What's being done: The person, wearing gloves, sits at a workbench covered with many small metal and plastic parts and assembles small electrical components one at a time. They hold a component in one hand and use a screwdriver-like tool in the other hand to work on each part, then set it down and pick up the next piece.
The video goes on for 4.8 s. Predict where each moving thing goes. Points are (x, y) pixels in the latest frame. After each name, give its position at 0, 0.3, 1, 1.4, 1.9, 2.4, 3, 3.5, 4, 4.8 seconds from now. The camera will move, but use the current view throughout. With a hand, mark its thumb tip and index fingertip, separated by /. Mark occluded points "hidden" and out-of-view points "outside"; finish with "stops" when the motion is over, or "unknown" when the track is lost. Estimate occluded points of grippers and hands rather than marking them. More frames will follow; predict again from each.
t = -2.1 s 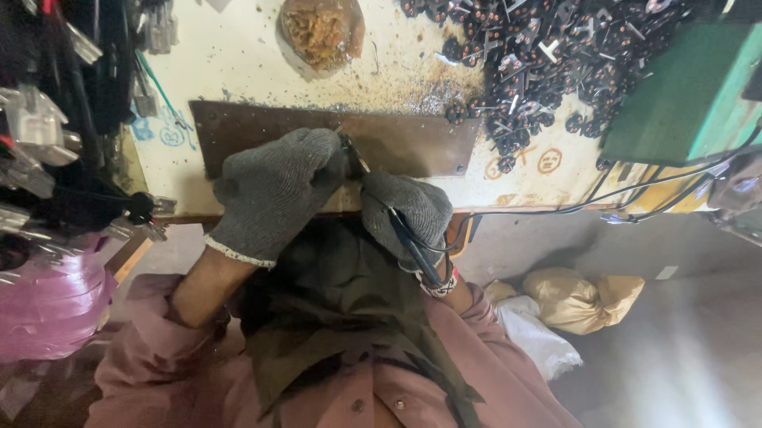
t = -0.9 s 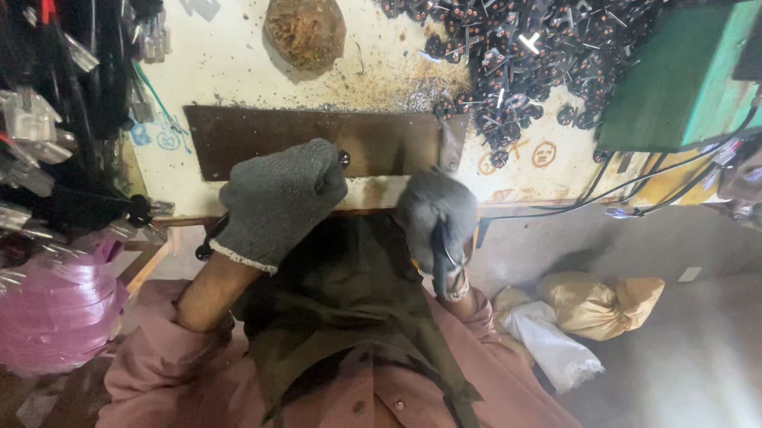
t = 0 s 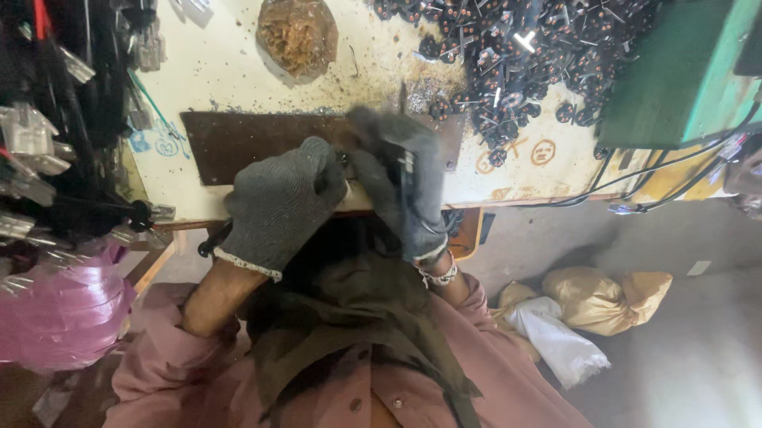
soldering iron with blue handle: (406, 178) (370, 231) (402, 216) (416, 206) (409, 200) (415, 197) (426, 203) (397, 201) (391, 202) (407, 227)
small round black switch contact: (343, 159) (339, 155) (340, 154) (332, 146) (338, 143) (342, 148) (230, 31) (345, 161) stops
black cable with red and green wires: (214, 241) (318, 176) (339, 199) (337, 185) (336, 180) (340, 180) (232, 67) (340, 182) (341, 166) (343, 164)
left hand: (335, 165)/(317, 172) (337, 160)/(322, 168) (341, 159)/(326, 165) (332, 195)/(328, 184) (330, 187)/(326, 177) (338, 184)/(335, 179) (263, 90)/(257, 101) (329, 189)/(331, 176) (334, 180)/(334, 166) (334, 165)/(329, 166)
right hand: (355, 162)/(357, 135) (347, 225)/(349, 205) (347, 206)/(349, 200) (366, 200)/(370, 186) (363, 183)/(359, 165) (363, 190)/(373, 174) (377, 163)/(378, 151) (359, 175)/(370, 156) (345, 182)/(368, 155) (388, 196)/(384, 184)

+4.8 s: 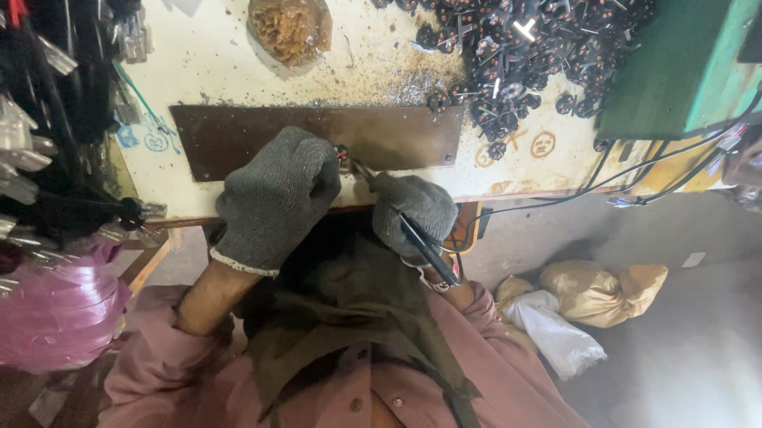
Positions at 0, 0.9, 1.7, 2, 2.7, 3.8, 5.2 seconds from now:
soldering iron with blue handle: (404, 222) (394, 222) (397, 221) (397, 221) (480, 149) (430, 206) (415, 190)
small round black switch contact: (341, 155) (341, 152) (342, 154) (341, 155) (304, 152) (332, 154) hidden
black cable with red and green wires: (337, 158) (338, 157) hidden hidden (297, 155) (327, 158) hidden
small round black switch contact: hidden hidden hidden hidden hidden (359, 139) (370, 126)
left hand: (328, 159)/(323, 160) (335, 162)/(325, 166) (337, 175)/(330, 165) (336, 176)/(331, 166) (299, 161)/(292, 164) (321, 163)/(319, 165) outside
right hand: (384, 190)/(380, 178) (369, 202)/(378, 191) (369, 201)/(374, 190) (367, 215)/(375, 202) (462, 115)/(475, 99) (415, 182)/(412, 170) (396, 167)/(399, 154)

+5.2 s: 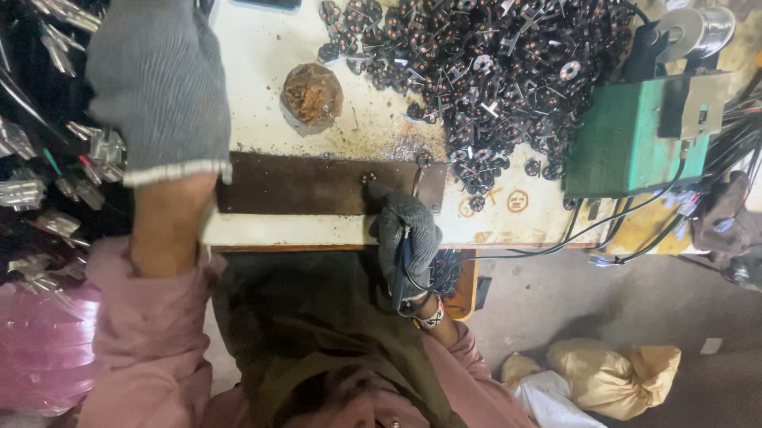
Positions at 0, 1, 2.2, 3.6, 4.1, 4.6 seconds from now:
soldering iron with blue handle: (406, 235) (406, 245) (399, 231) (403, 263) (386, 265) (391, 259)
small round black switch contact: (369, 180) (367, 180) (367, 180) (367, 180) (340, 193) (341, 192)
black cable with red and green wires: hidden (326, 232) (272, 156) (312, 215) (315, 216) (222, 253)
left hand: (199, 38)/(193, 53) (314, 244)/(314, 230) (293, 144)/(281, 154) (333, 213)/(324, 209) (340, 211)/(326, 206) (341, 203)/(334, 198)
right hand: (390, 215)/(393, 204) (362, 233)/(384, 210) (364, 204)/(393, 192) (380, 245)/(380, 225) (361, 254)/(368, 238) (366, 256)/(372, 233)

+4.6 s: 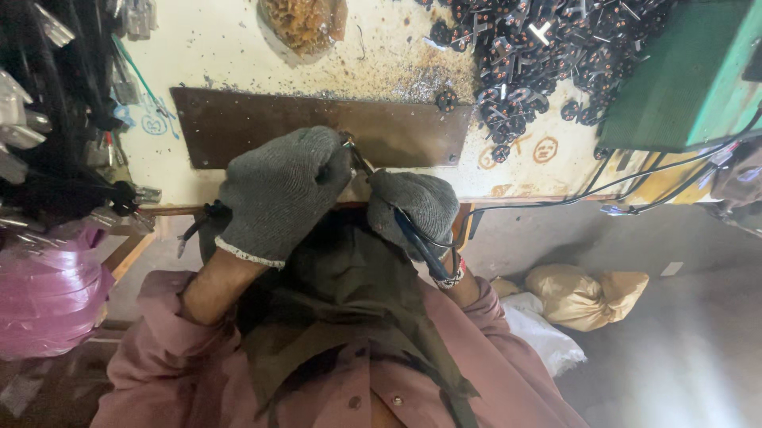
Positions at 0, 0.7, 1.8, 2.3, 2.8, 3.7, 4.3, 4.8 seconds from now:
soldering iron with blue handle: (400, 215) (405, 210) (497, 212) (424, 191) (372, 227) (424, 194) (412, 188) (434, 192)
small round black switch contact: (345, 140) (350, 142) (338, 148) (341, 154) (344, 138) (335, 128) (344, 137) (345, 146)
black cable with red and green wires: (205, 216) (206, 214) (198, 217) (202, 213) (313, 164) (330, 170) (320, 175) outside
left hand: (344, 153)/(336, 145) (345, 154)/(326, 157) (336, 153)/(316, 166) (333, 164)/(319, 168) (336, 147)/(324, 151) (329, 181)/(323, 172) (335, 179)/(331, 171) (257, 5)/(247, 1)
right hand: (371, 210)/(380, 186) (373, 205)/(384, 187) (481, 174)/(463, 182) (383, 165)/(392, 150) (349, 208)/(350, 188) (366, 178)/(373, 156) (355, 174)/(367, 156) (386, 161)/(382, 142)

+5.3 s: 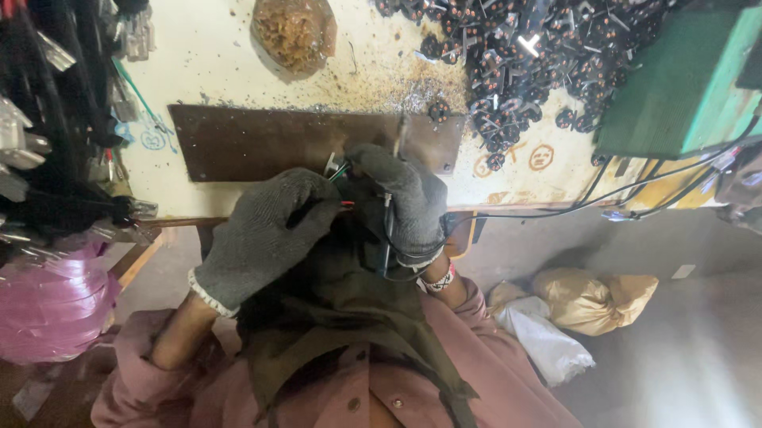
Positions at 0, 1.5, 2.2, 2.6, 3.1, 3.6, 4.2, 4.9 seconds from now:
soldering iron with blue handle: (391, 200) (399, 223) (391, 230) (395, 221) (400, 225) (394, 219) (392, 222) (445, 107)
small round black switch contact: (342, 166) (340, 154) (341, 157) (341, 152) (344, 157) (342, 154) (342, 155) (308, 152)
black cable with red and green wires: (326, 193) (336, 160) hidden hidden hidden hidden hidden (288, 179)
left hand: (332, 209)/(329, 194) (331, 159)/(318, 168) (342, 185)/(331, 173) (340, 168)/(328, 167) (337, 171)/(329, 164) (339, 164)/(328, 167) (339, 178)/(329, 171) (297, 165)/(292, 177)
right hand: (361, 184)/(369, 160) (373, 201)/(374, 190) (364, 212)/(372, 200) (366, 205)/(377, 191) (372, 205)/(377, 193) (369, 203)/(377, 188) (363, 208)/(377, 194) (422, 80)/(447, 57)

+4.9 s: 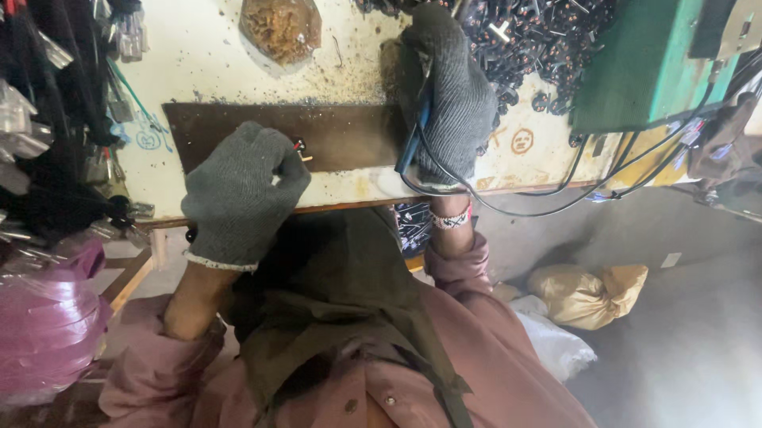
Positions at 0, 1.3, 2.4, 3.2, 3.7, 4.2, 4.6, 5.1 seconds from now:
soldering iron with blue handle: (426, 95) (441, 226) (443, 179) (424, 179) (488, 176) (429, 215) (385, 193) (395, 197)
small round black switch contact: (299, 146) (319, 154) hidden hidden hidden hidden hidden hidden
black cable with red and green wires: (281, 174) (193, 234) hidden hidden hidden hidden hidden hidden
black cable with red and green wires: hidden hidden hidden hidden (364, 201) (294, 184) (307, 196) (319, 200)
left hand: (289, 160)/(285, 171) (307, 162)/(302, 166) (406, 73)/(391, 48) unknown
right hand: (403, 72)/(425, 47) (421, 184)/(410, 167) (429, 160)/(442, 138) (406, 145)/(396, 138) (432, 160)/(445, 144) (401, 183)/(400, 177) (332, 200)/(336, 172) (337, 201)/(360, 179)

